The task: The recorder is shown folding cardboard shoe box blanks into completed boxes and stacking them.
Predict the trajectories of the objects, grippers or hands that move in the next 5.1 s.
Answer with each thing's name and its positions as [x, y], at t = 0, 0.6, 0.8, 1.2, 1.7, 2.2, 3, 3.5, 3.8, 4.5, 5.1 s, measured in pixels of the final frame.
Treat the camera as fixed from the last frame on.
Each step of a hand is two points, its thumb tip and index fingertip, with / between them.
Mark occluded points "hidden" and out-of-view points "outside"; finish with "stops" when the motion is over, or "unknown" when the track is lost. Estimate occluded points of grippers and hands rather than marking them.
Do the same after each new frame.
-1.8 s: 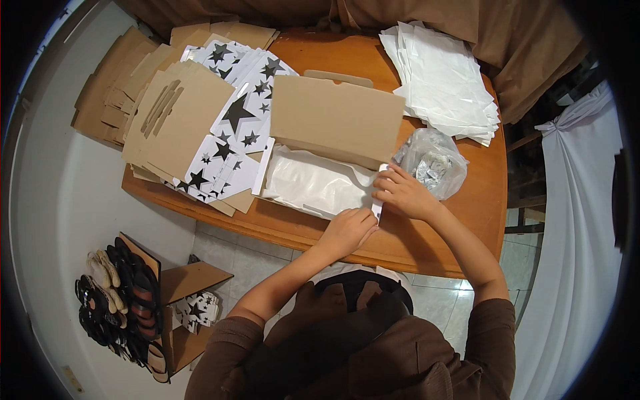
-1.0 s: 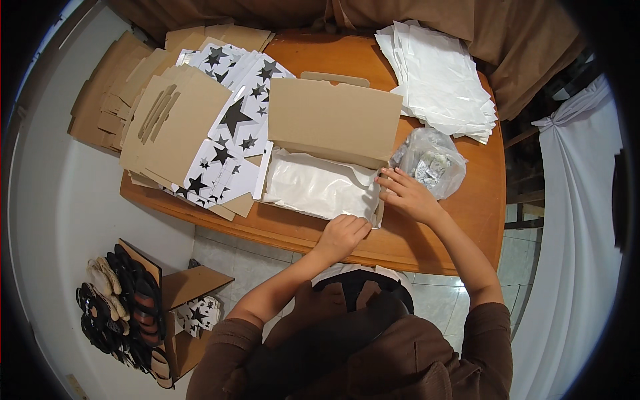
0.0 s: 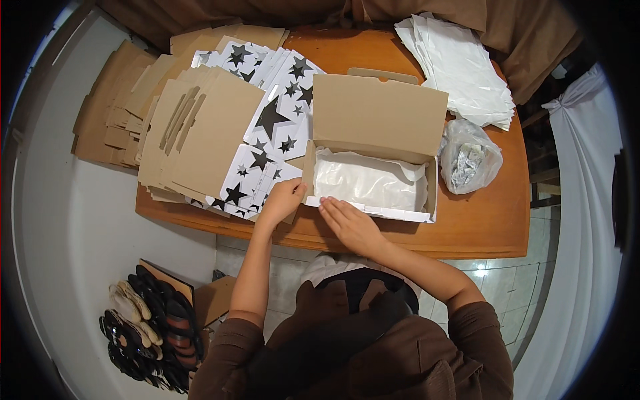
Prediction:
star-patterned shoe box: [372, 168] [373, 168] [374, 168] [375, 160] [382, 154] [380, 155] stops
small silica gel packet: hidden hidden hidden hidden hidden [455, 161] [339, 147] [357, 169] stops
left hand: [305, 185]/[303, 186] [329, 214]/[320, 188] [331, 217]/[331, 195] [329, 209]/[331, 188] [409, 192]/[408, 176] unknown
right hand: [335, 226]/[322, 208] [355, 220]/[348, 203] [402, 224]/[399, 208] [409, 219]/[403, 208] [450, 186]/[449, 172] [458, 173]/[457, 166] [357, 152]/[346, 143] [325, 149]/[331, 152] [325, 151]/[329, 151] [455, 193]/[444, 182] [440, 179]/[437, 179]

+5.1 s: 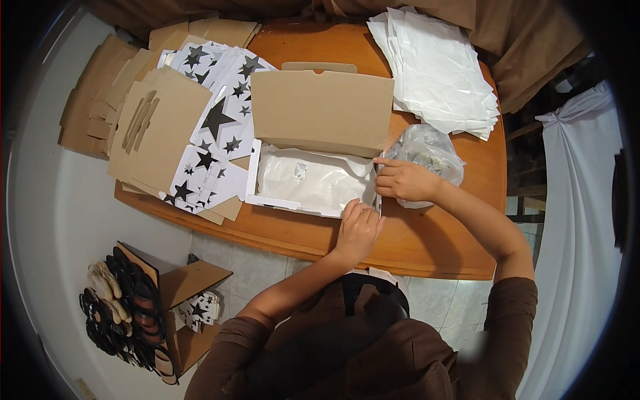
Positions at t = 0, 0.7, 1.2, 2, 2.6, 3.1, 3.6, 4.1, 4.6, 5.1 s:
star-patterned shoe box: [318, 162] [316, 164] [310, 179] [317, 174] [314, 171] stops
left hand: [383, 221]/[377, 218] [303, 198]/[302, 186] [275, 163]/[287, 154] [296, 210]/[302, 194] [295, 210]/[303, 188] [292, 202]/[298, 180] [287, 203]/[300, 189] [290, 209]/[297, 194] [292, 207]/[293, 198] [293, 210]/[293, 200]
right hand: [388, 190]/[386, 189] [362, 87]/[356, 66] [356, 192]/[347, 188] [330, 236]/[324, 223] [336, 211]/[332, 188] [341, 205]/[331, 184] [340, 208]/[329, 188] [351, 212]/[342, 195] [350, 217]/[345, 202] [326, 224]/[313, 203]

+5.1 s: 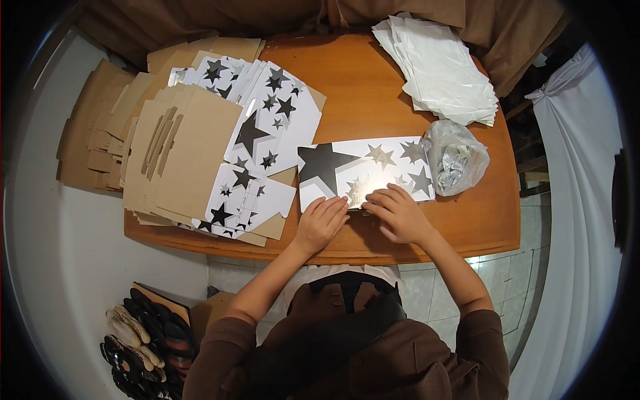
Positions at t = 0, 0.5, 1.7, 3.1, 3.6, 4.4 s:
left hand: [345, 216]/[345, 206] [337, 219]/[341, 209] [365, 225]/[364, 218] [359, 219]/[364, 211] [365, 213]/[361, 196] [380, 211]/[381, 177]
right hand: [380, 224]/[368, 205] [358, 218]/[350, 206] [382, 225]/[384, 216] [383, 217]/[379, 210] [383, 209]/[384, 204] [386, 147]/[386, 136]

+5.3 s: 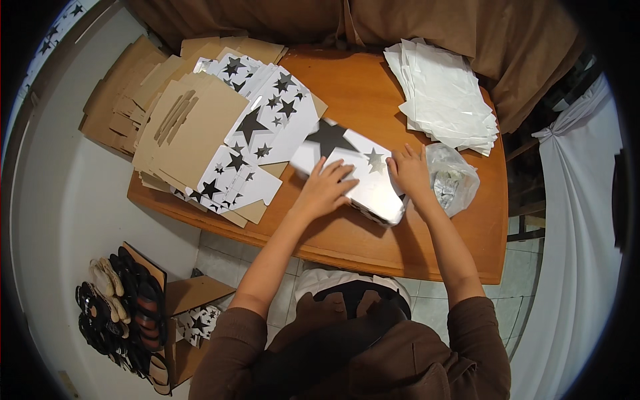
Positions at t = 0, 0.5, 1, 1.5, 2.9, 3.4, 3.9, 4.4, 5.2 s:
star-patterned shoe box: [353, 172] [363, 173] [369, 169] [367, 159] hidden hidden hidden hidden hidden
left hand: [348, 202]/[357, 181] [327, 203]/[325, 178] [341, 227]/[321, 170] [345, 200]/[361, 175] unknown
right hand: [389, 159]/[395, 156] [395, 199]/[397, 190] [384, 202]/[408, 163] [375, 204]/[365, 176] unknown

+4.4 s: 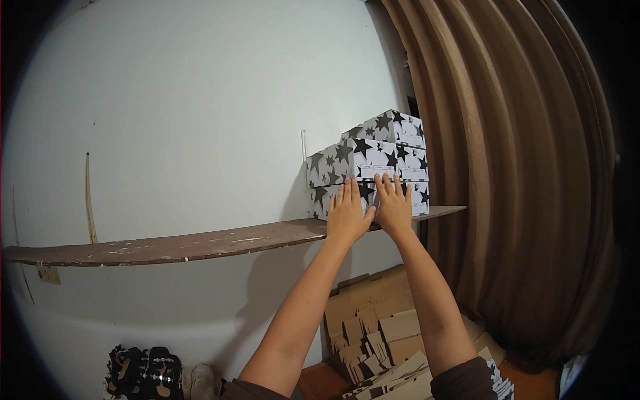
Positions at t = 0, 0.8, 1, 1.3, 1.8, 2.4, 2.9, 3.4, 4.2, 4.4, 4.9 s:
star-patterned shoe box blank: [425, 382] [425, 382] [425, 382] [425, 382] outside outside outside hidden hidden hidden hidden
left hand: [373, 210]/[351, 180] [392, 251]/[391, 224] [423, 348]/[431, 331] outside outside outside outside unknown
right hand: [376, 205]/[377, 176] [394, 246]/[394, 225] [426, 345]/[427, 335] outside outside outside unknown

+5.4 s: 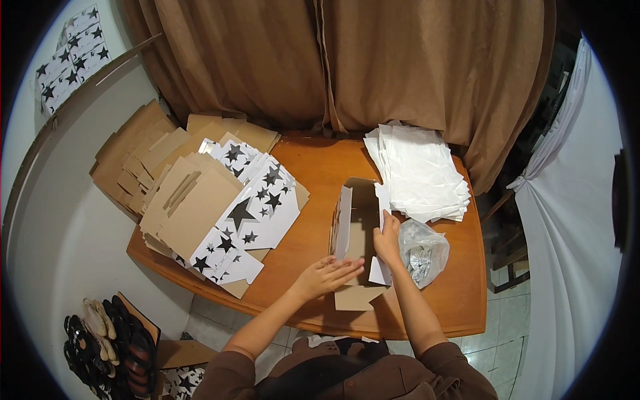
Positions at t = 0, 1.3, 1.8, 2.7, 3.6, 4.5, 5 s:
star-patterned shoe box blank: [360, 243] [355, 242] [349, 242] [348, 239] [345, 240] [350, 241] [351, 241]
left hand: [343, 277]/[360, 266] [337, 225]/[344, 194] [339, 247]/[339, 232] [353, 262]/[344, 257] [349, 257]/[344, 256] [340, 213]/[350, 209] [341, 215]/[348, 214]
right hand: [377, 229]/[386, 212] [355, 243]/[369, 223] [355, 243]/[365, 221] [366, 236]/[367, 223] [368, 240]/[362, 226] [352, 232]/[360, 211] [353, 233]/[360, 212]

